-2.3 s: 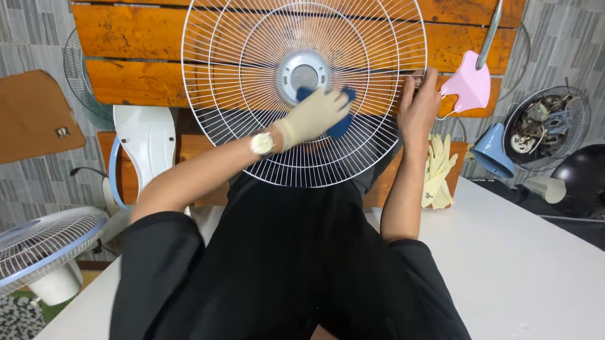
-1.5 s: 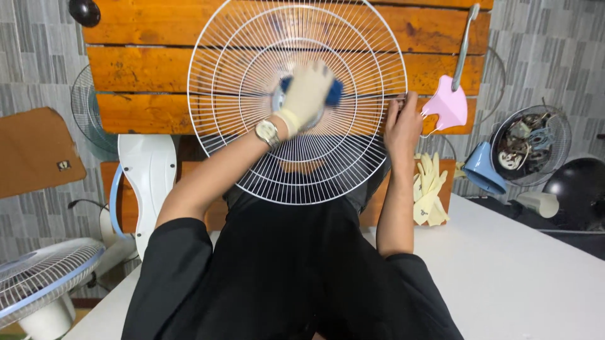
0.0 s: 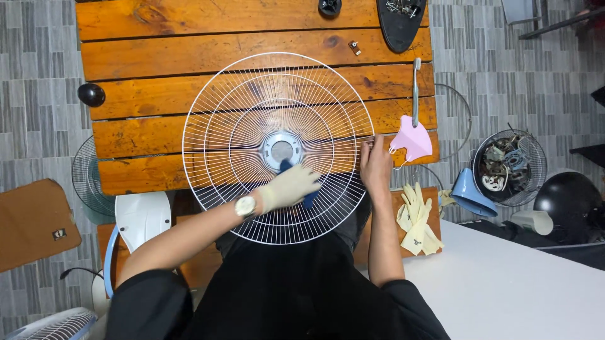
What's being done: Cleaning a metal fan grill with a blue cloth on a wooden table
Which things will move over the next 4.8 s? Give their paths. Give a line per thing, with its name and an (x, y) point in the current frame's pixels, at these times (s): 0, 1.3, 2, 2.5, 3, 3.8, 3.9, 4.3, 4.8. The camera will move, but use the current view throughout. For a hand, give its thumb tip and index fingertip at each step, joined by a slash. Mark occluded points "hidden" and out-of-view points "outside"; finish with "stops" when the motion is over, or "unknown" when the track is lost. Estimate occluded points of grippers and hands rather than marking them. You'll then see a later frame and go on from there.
blue cloth: (300, 184) (302, 188) (257, 116) (294, 173) (266, 178) (266, 180) (263, 183) (242, 143) (288, 99)
left hand: (301, 195)/(315, 186) (306, 197)/(320, 187) (268, 107)/(269, 104) (303, 196)/(314, 189) (258, 205)/(274, 180) (252, 189)/(265, 175) (251, 188)/(262, 176) (229, 146)/(236, 129) (284, 112)/(282, 82)
right hand: (364, 146)/(370, 136) (363, 146)/(369, 138) (361, 147)/(370, 139) (366, 147)/(373, 140) (338, 182)/(337, 169) (409, 179)/(423, 188) (357, 115)/(362, 111) (346, 108)/(353, 105) (354, 125)/(359, 115)

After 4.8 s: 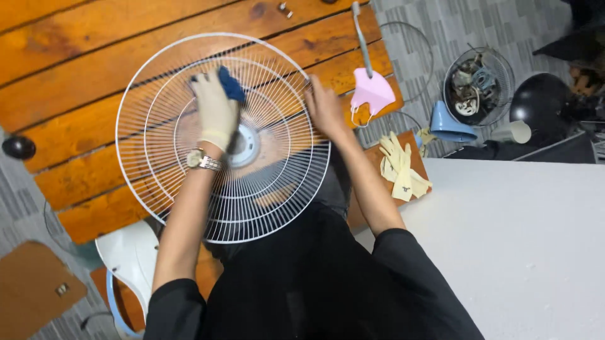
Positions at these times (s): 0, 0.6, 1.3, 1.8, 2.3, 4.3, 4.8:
blue cloth: (228, 86) (292, 162) (193, 185) (204, 82) (208, 92) hidden (174, 167)
left hand: (229, 101)/(215, 70) (287, 182)/(294, 166) (186, 177)/(189, 177) (214, 92)/(200, 63) (228, 106)/(202, 80) unknown
right hand: (306, 93)/(307, 81) (305, 103)/(307, 91) (309, 105)/(307, 96) (309, 104)/(309, 101) (309, 102)/(310, 95) (313, 106)/(309, 103) (310, 103)/(305, 99)

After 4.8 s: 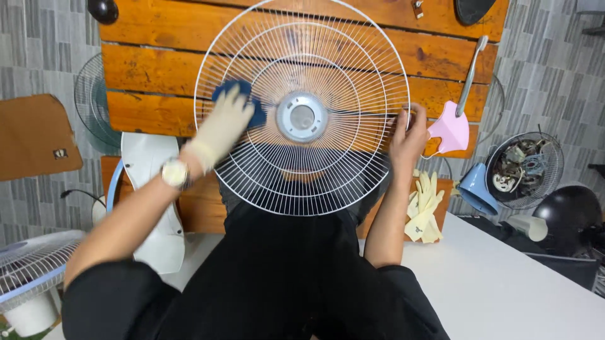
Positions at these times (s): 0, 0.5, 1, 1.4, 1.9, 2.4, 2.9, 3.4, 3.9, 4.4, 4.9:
blue cloth: (241, 102) (328, 187) (352, 85) (293, 55) (331, 56) (297, 56) (234, 102) (243, 112) (269, 186) (367, 85) (230, 123)
left hand: (245, 111)/(251, 106) (334, 197)/(341, 200) (355, 51)/(354, 50) (249, 82)/(257, 73) (308, 71)/(326, 45) (304, 70)/(320, 61) (232, 119)/(238, 95) (236, 134)/(248, 105) (257, 196)/(268, 181) (356, 91)/(359, 90) (223, 109)/(222, 114)
right hand: (405, 110)/(403, 104) (402, 116)/(404, 106) (407, 121)/(409, 113) (408, 120)/(407, 115) (409, 122)/(408, 117) (407, 123)/(407, 116) (402, 122)/(405, 112) (401, 124)/(405, 114) (396, 122)/(399, 114) (398, 128)/(400, 119) (397, 125)/(398, 114)

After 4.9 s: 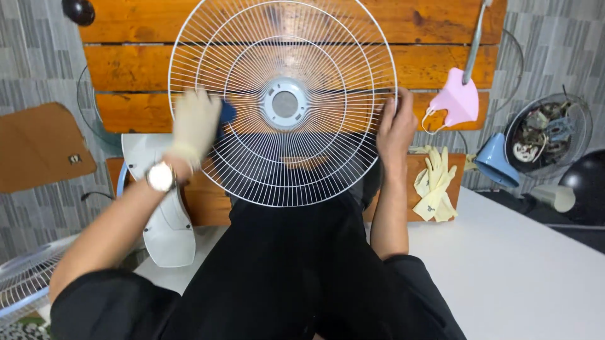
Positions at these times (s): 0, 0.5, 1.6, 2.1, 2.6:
blue cloth: (221, 115) (331, 174) (293, 189) (367, 74) (392, 76)
left hand: (212, 101)/(213, 106) (337, 168)/(341, 170) (292, 192)/(300, 190) (359, 56)/(344, 45) (369, 86)/(390, 70)
right hand: (393, 99)/(393, 87) (393, 100)/(393, 88) (384, 100)/(383, 90) (394, 113)/(393, 106) (390, 118)/(390, 115)

